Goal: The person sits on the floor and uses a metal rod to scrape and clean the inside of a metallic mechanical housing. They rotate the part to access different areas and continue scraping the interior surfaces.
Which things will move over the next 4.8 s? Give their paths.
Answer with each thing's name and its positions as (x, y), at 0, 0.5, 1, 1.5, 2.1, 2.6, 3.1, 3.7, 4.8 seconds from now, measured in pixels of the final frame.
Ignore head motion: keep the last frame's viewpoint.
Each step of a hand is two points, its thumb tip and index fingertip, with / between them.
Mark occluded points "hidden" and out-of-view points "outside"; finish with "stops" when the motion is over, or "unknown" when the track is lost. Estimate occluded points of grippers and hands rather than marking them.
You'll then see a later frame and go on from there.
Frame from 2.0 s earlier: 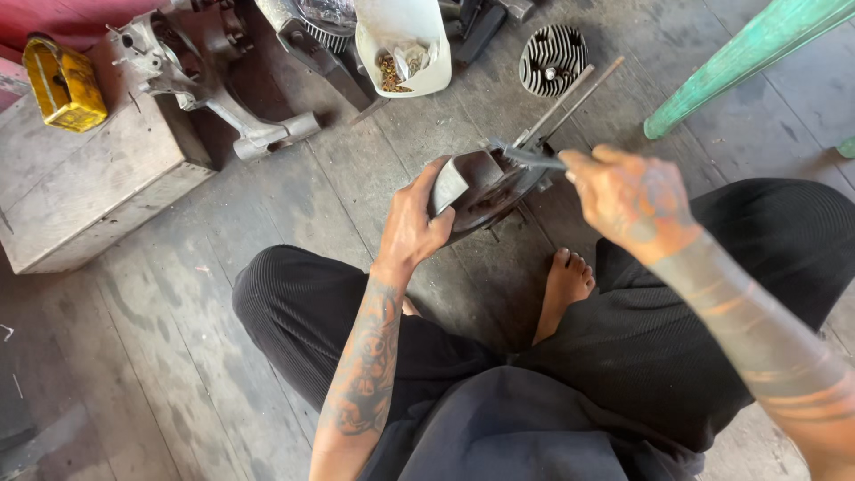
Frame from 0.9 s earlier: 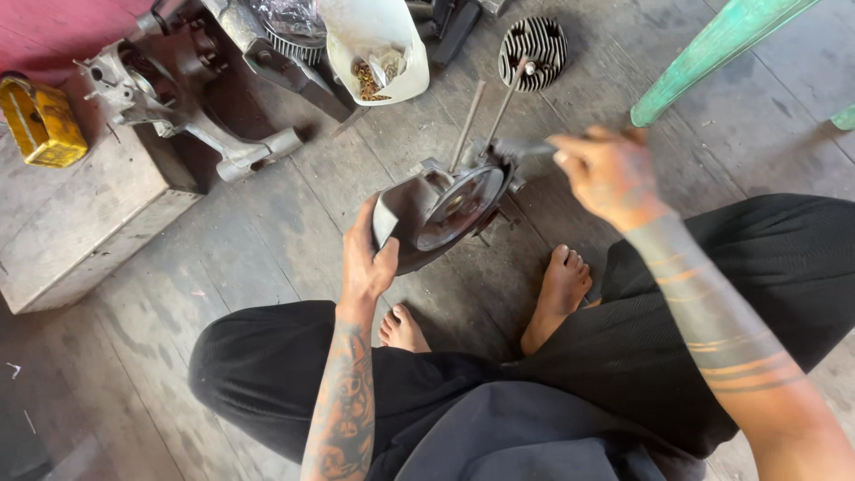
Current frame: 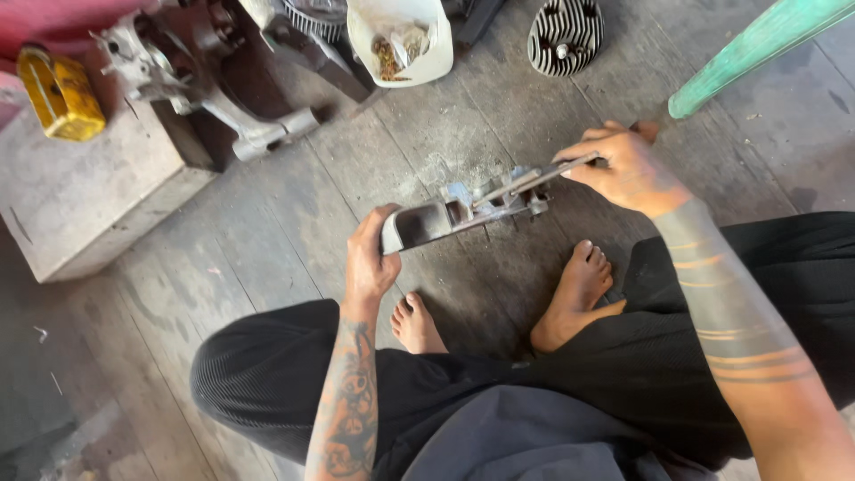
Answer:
small dark-handled wire brush: (548, 168) (559, 161) (536, 172) (527, 176) (556, 154) (560, 158) (561, 152) (531, 173) (521, 177)
right hand: (566, 171)/(558, 159) (585, 162)/(577, 153) (559, 177)/(553, 166) (544, 182)/(536, 180) (571, 155)/(567, 146) (580, 156)/(576, 147) (576, 149)/(572, 146) (553, 179)/(542, 164) (536, 164)/(542, 166)

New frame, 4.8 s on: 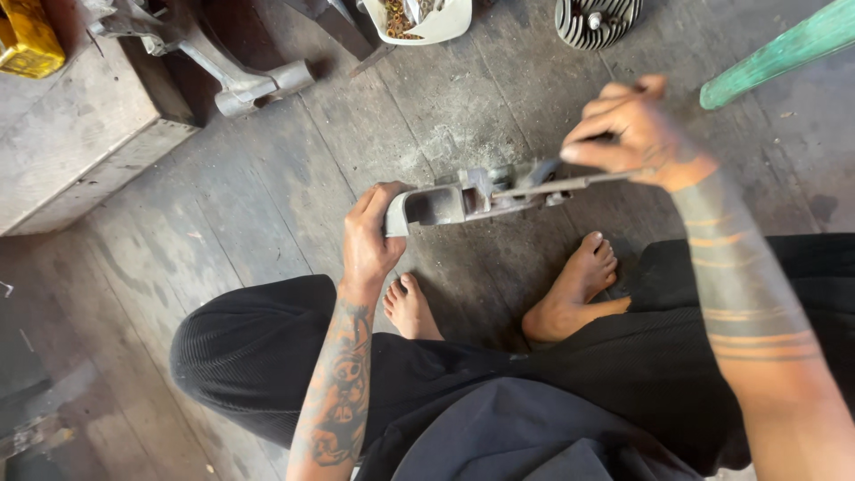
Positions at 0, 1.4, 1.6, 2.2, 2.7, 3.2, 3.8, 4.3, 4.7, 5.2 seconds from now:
gray metal engine housing with two long studs: (474, 199) (475, 196) (475, 194) (474, 193) (475, 195) (474, 189) (475, 197) (474, 183) (471, 177) (475, 174)
small dark-handled wire brush: (545, 168) (553, 163) (555, 156) (552, 156) (562, 155) (581, 141) (542, 174) (613, 212) (551, 163) (557, 170)
left hand: (393, 212)/(412, 190) (395, 202)/(410, 189) (396, 201)/(410, 188) (394, 213)/(408, 189) (395, 213)/(409, 188) (394, 220)/(407, 186) (396, 219)/(408, 188) (398, 211)/(408, 181) (411, 181)/(411, 172) (415, 180)/(411, 177)
right hand: (566, 156)/(569, 157) (562, 155)/(575, 160) (575, 141)/(587, 147) (573, 140)/(583, 161) (581, 141)/(584, 151) (599, 135)/(603, 141) (555, 170)/(565, 162) (640, 242)/(628, 206) (594, 200)/(557, 171) (610, 208)/(572, 176)

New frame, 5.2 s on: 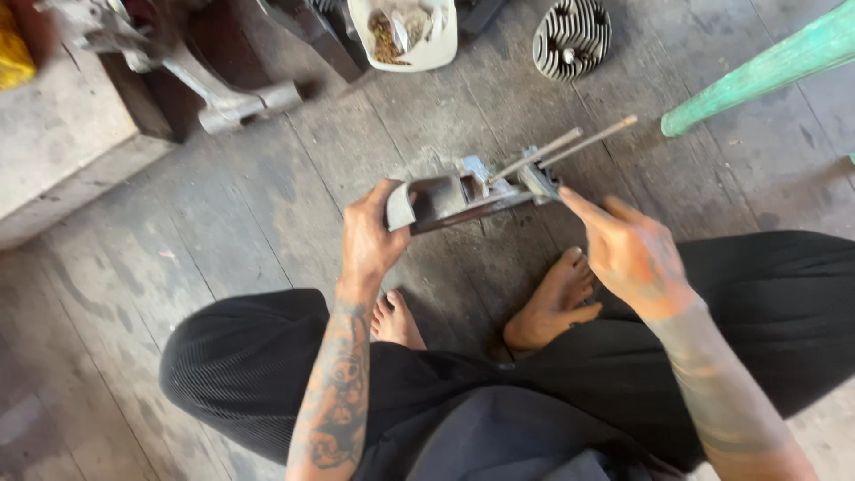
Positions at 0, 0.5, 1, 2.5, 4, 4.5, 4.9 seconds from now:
gray metal engine housing with two long studs: (472, 191) (468, 192) (468, 195) (473, 200) (467, 209) (467, 206) (470, 200)
small dark-handled wire brush: (548, 188) (547, 180) (537, 170) (548, 184) (549, 201) (543, 195) (539, 200)
left hand: (414, 197)/(409, 194) (404, 190)/(401, 187) (412, 197)/(407, 195) (411, 193)/(407, 192) (415, 201)/(409, 196) (409, 201)/(409, 185) (443, 190)/(420, 163)
right hand: (597, 223)/(562, 194) (592, 220)/(559, 192) (573, 204)/(542, 180) (581, 223)/(554, 195) (579, 228)/(555, 202) (576, 228)/(548, 199) (573, 236)/(548, 207)

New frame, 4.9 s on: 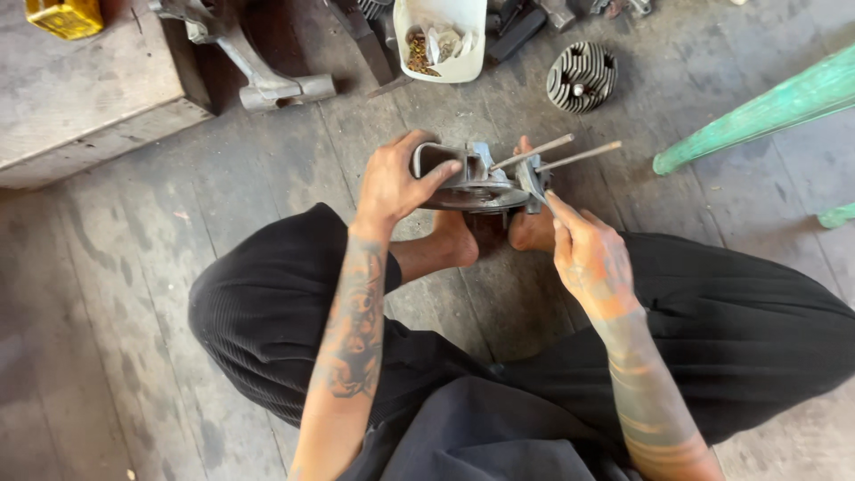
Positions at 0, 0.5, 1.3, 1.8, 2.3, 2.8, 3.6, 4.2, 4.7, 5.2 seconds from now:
gray metal engine housing with two long studs: (478, 180) (474, 164) stops
small dark-handled wire brush: (538, 191) (542, 168) (544, 158) (541, 146) (537, 139) (545, 158) (537, 133) (540, 143) (541, 150) (533, 135)
left hand: (456, 167)/(439, 143) (444, 139)/(422, 131) (447, 136)/(426, 129) (448, 135)/(426, 129) (447, 127)/(427, 120) (447, 130)/(426, 120) (448, 129)/(425, 125) (444, 131)/(422, 127) stops
right hand: (564, 226)/(545, 199) (570, 202)/(552, 181) (563, 195)/(548, 172) (554, 186)/(541, 161) (556, 171)/(542, 148) (566, 196)/(550, 172) (553, 166)/(540, 142) (552, 176)/(541, 151) (559, 193)/(545, 162) (553, 171)/(537, 149)

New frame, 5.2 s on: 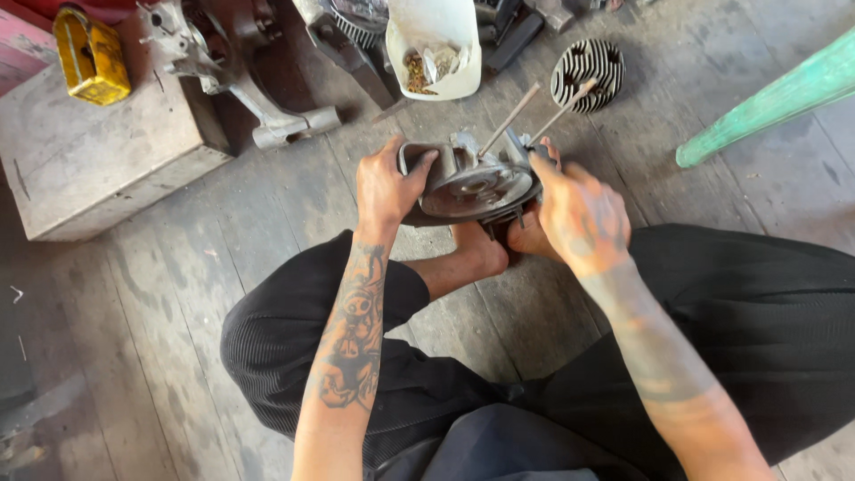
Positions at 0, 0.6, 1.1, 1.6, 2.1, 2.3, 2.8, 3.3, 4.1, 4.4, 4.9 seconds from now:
small dark-handled wire brush: (525, 151) (537, 163) (543, 173) (558, 162) (566, 183) (516, 186) (520, 176) (521, 205) (504, 179) (508, 190) (497, 164)
left hand: (435, 154)/(410, 157) (434, 152)/(408, 146) (432, 153)/(413, 156) (426, 175)/(411, 175) (430, 180)/(412, 178) (432, 182)/(413, 180) (440, 188)/(418, 188) (442, 182)/(420, 183) (436, 171)/(413, 171) (438, 176)/(417, 175) (437, 176)/(414, 178)
right hand: (550, 186)/(531, 165) (555, 204)/(537, 175) (580, 189)/(556, 175) (580, 158)/(576, 159) (588, 188)/(587, 182) (533, 198)/(534, 193) (518, 214)/(515, 189) (540, 244)/(526, 214) (524, 229)/(509, 195) (538, 238)/(523, 209) (519, 207)/(503, 179)

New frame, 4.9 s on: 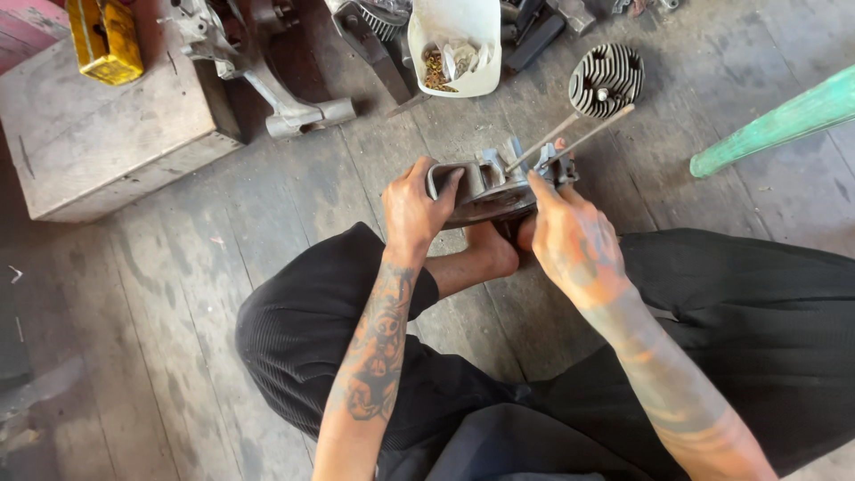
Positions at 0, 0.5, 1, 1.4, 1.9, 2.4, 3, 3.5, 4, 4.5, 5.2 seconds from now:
small dark-handled wire brush: (525, 166) (522, 159) (526, 186) (518, 152) (528, 176) (528, 174) (531, 183) (533, 167) (541, 173) (533, 179) (533, 169)
right hand: (546, 210)/(530, 181) (549, 197)/(529, 174) (551, 227)/(535, 199) (544, 188)/(526, 165) (552, 214)/(535, 189) (553, 213)/(537, 189) (552, 223)/(536, 199) (554, 201)/(536, 179) (563, 210)/(546, 192) (555, 217)/(540, 192) (551, 207)/(537, 182)

